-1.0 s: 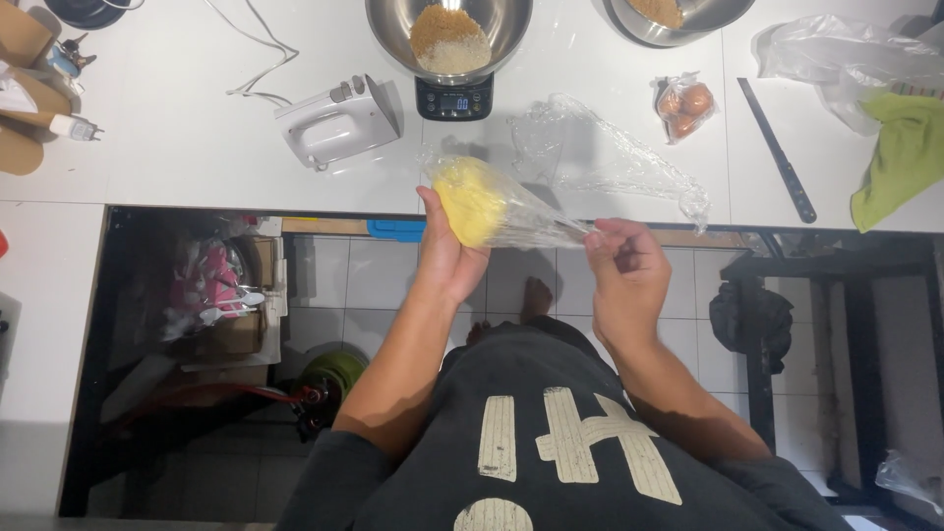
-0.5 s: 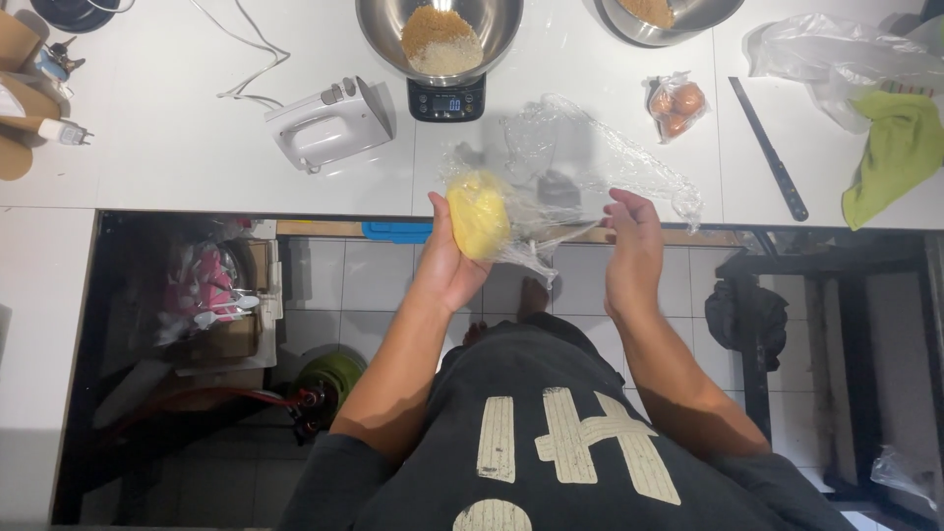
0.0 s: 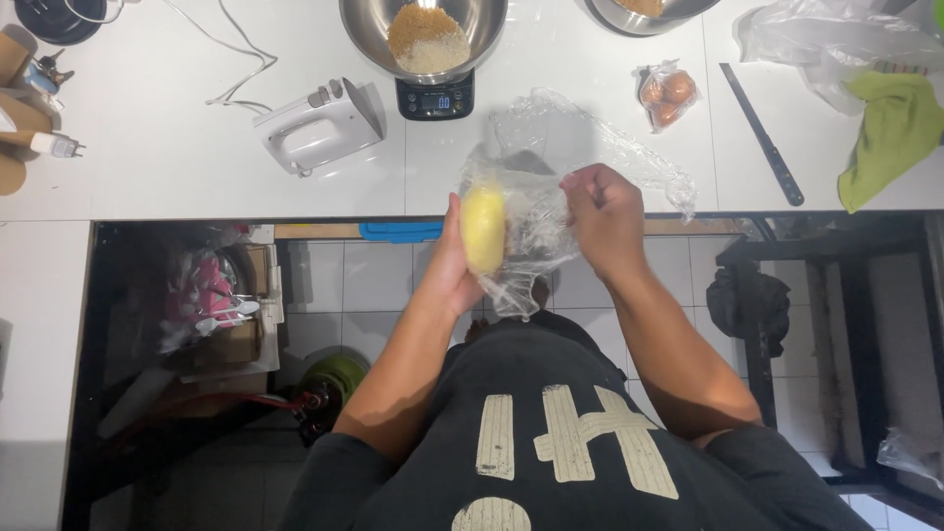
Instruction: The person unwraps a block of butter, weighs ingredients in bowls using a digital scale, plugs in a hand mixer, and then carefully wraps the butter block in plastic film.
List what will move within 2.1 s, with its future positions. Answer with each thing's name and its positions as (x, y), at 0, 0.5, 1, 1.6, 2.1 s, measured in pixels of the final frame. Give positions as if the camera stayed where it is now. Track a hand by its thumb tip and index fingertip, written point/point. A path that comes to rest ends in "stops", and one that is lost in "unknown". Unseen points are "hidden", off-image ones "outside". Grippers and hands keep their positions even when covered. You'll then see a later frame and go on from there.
yellow butter block: (484, 229) (487, 242) (517, 218) (589, 146) (601, 132)
clear plastic butter wrap: (528, 233) (538, 233) (583, 210) (625, 140) (632, 153)
left hand: (457, 196)/(501, 208) (470, 217)/(504, 226) (466, 185)/(537, 186) (541, 99)/(610, 120) (554, 81)/(614, 116)
right hand: (574, 181)/(561, 190) (606, 176)/(597, 181) (670, 178)/(672, 183) (733, 81)/(723, 70) (667, 149)/(655, 149)

